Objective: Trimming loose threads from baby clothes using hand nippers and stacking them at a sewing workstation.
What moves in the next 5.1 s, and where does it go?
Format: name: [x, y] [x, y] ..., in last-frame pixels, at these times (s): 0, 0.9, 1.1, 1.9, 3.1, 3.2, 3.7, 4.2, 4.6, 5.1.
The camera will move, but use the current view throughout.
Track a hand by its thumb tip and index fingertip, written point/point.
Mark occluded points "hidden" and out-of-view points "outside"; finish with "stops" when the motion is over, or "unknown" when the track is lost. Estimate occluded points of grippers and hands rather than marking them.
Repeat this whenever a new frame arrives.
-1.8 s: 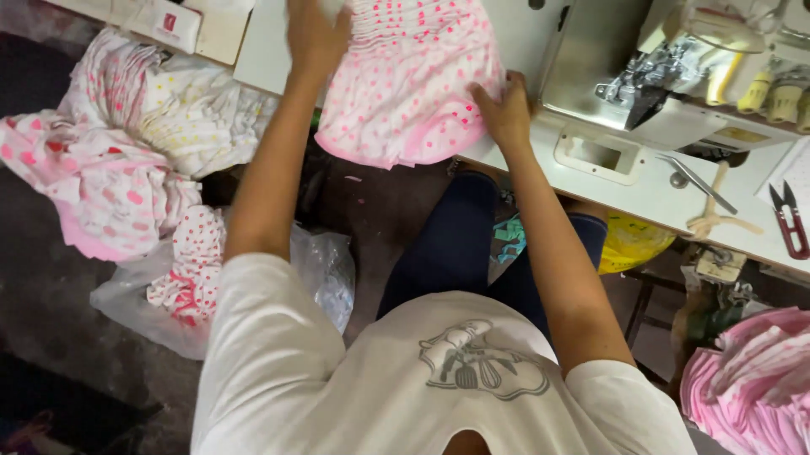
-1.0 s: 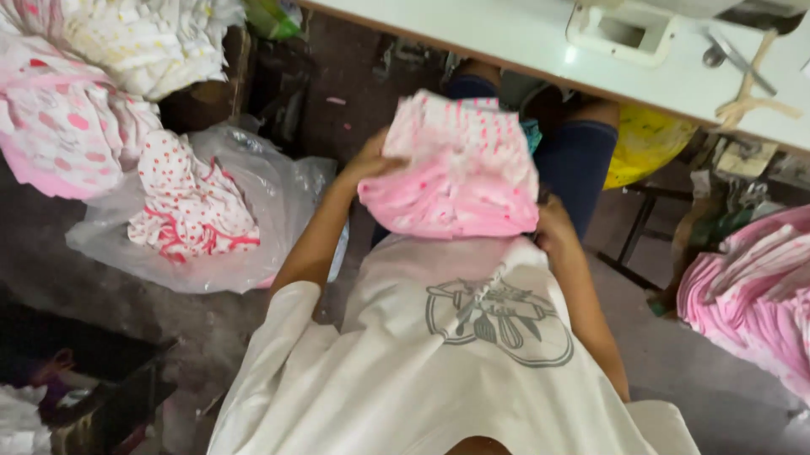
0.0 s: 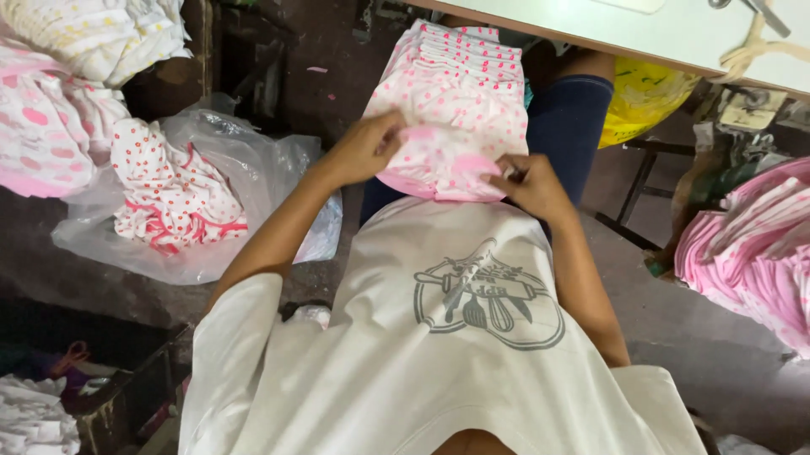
pink-dotted baby shorts: [443, 158] [446, 125] [446, 125] [446, 121] outside outside outside outside outside outside
black thread nippers: hidden hidden hidden hidden [678, 0] [676, 4] outside outside outside outside
left hand: [401, 142]/[405, 133] [436, 69]/[440, 66] [443, 70]/[437, 73] [441, 75]/[436, 73] outside outside outside outside outside outside
right hand: [490, 180]/[495, 180] [492, 86]/[490, 80] [486, 90]/[482, 81] [482, 94]/[476, 84] outside outside outside outside outside outside

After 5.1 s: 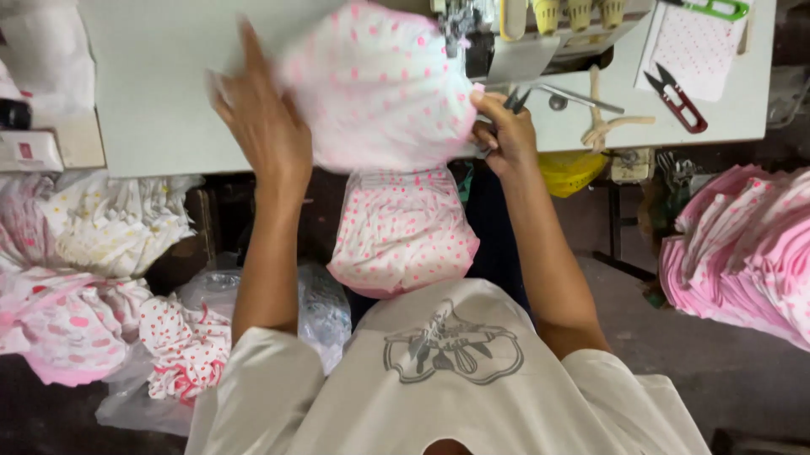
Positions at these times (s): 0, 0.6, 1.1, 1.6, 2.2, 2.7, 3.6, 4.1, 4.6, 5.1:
pink-dotted baby shorts: [382, 88] [405, 46] [401, 36] [410, 65] [420, 101] [410, 91] [427, 117] [446, 181] hidden hidden
black thread nippers: [513, 105] [494, 85] [478, 107] [462, 129] [500, 114] [425, 85] [456, 67] [475, 138] [452, 222] [437, 279]
left hand: [270, 101]/[244, 31] [368, 98]/[410, 50] [368, 5]/[374, 38] unknown
right hand: [474, 94]/[482, 103] [455, 67]/[473, 96] [424, 85]/[444, 35] [429, 127]/[437, 148] [464, 103]/[473, 111] [427, 84]/[424, 84] [452, 69]/[437, 59] [440, 144]/[441, 139] [363, 99]/[397, 113] [428, 287]/[421, 277]

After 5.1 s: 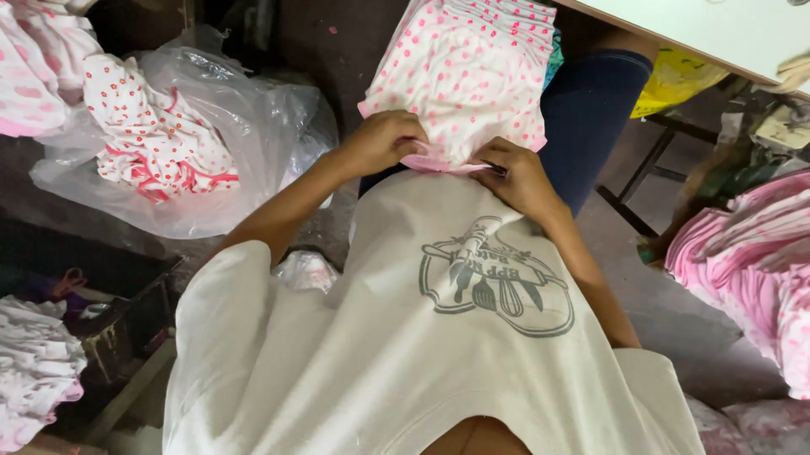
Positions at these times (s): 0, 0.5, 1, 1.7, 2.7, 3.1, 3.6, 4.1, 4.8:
pink-dotted baby shorts: [453, 126] [463, 100] [458, 110] [458, 116] [602, 20] outside outside outside outside
black thread nippers: [491, 167] [516, 138] [543, 106] [514, 92] [754, 40] outside outside outside outside
left hand: [424, 146]/[427, 141] [435, 95]/[436, 96] [465, 64]/[466, 61] [441, 77]/[431, 69] outside outside outside outside outside
right hand: [475, 172]/[473, 157] [516, 112]/[514, 107] [510, 103]/[501, 109] [488, 99]/[489, 86] [667, 9]/[684, 16] outside outside outside outside

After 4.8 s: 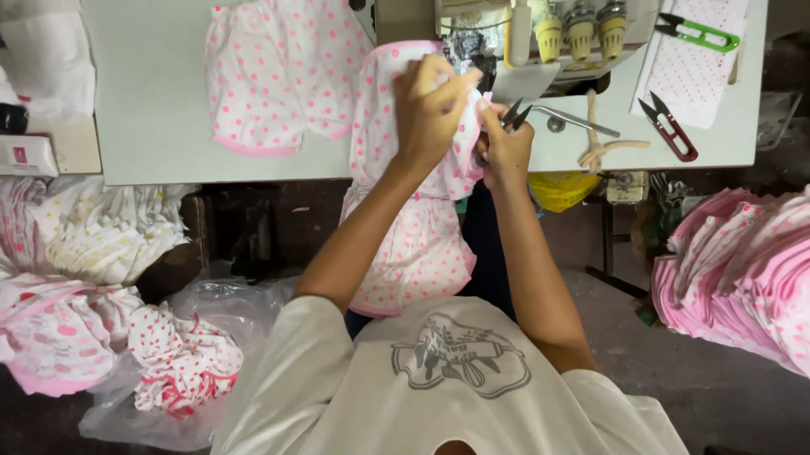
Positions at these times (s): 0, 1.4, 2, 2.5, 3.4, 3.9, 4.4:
pink-dotted baby shorts: [415, 120] [396, 48] [408, 108] [406, 115] [432, 147] [306, 172] hidden
black thread nippers: [513, 118] [507, 127] [492, 131] [435, 106] [454, 81] [402, 102] [404, 168]
left hand: [467, 85]/[479, 78] [368, 37]/[367, 29] [430, 95]/[441, 51] [438, 59]/[440, 50] [423, 118]/[415, 109] [221, 155]/[223, 146] [308, 215]/[317, 218]
right hand: [483, 102]/[481, 118] [490, 106]/[475, 134] [457, 120]/[464, 132] [426, 102]/[426, 99] [454, 89]/[437, 78] [380, 109]/[373, 102] [400, 174]/[413, 178]

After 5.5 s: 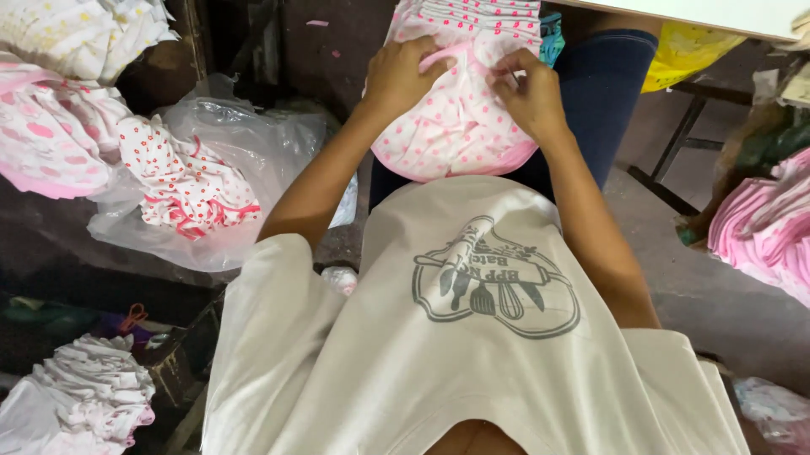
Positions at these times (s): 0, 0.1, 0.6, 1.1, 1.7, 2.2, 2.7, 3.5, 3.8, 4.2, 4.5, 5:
pink-dotted baby shorts: [456, 114] [452, 113] [456, 116] [577, 4] outside outside outside outside outside outside outside outside
black thread nippers: hidden hidden [505, 67] [745, 21] outside outside outside outside outside outside outside outside
left hand: [450, 63]/[439, 56] [430, 68]/[437, 57] [445, 65]/[437, 59] [545, 2]/outside outside outside outside outside outside outside outside outside
right hand: [490, 82]/[498, 72] [479, 82]/[489, 73] [474, 78]/[481, 74] outside/[677, 10] outside outside outside outside outside outside outside outside

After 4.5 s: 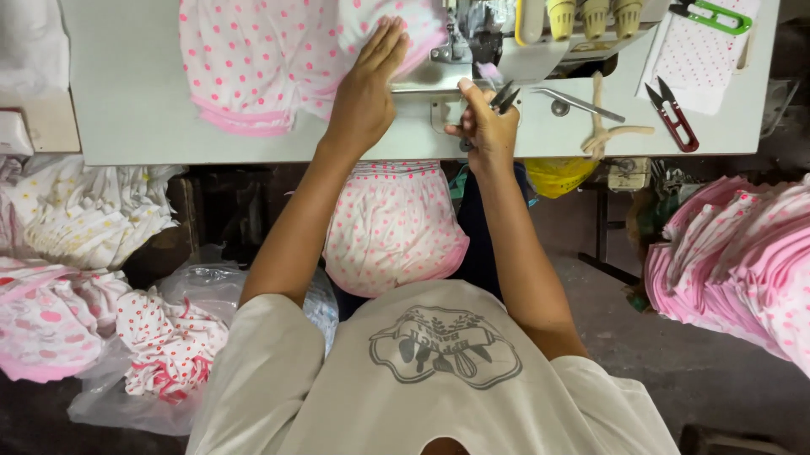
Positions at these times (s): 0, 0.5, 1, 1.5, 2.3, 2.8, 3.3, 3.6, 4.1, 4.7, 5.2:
pink-dotted baby shorts: [395, 32] [387, 22] [413, 90] [411, 93] [415, 123] [325, 175] [289, 120] hidden hidden hidden hidden
black thread nippers: [501, 100] [510, 112] [493, 119] [458, 107] [449, 69] [434, 89] [369, 121] [454, 276] [458, 206] [436, 231] [429, 207]
left hand: [374, 79]/[409, 32] [346, 22]/outside [437, 81]/[442, 41] [438, 39]/[443, 17] [408, 80]/[395, 84] [245, 151]/[251, 131] unknown
right hand: [463, 81]/[474, 107] [495, 86]/[469, 110] [454, 113]/[464, 118] [447, 90]/[446, 92] [443, 75]/[437, 62] [408, 109]/[406, 97] [357, 118]/[348, 117] [444, 276]/[434, 265] [452, 214]/[448, 214] [431, 235]/[413, 228] [408, 219]/[421, 220]

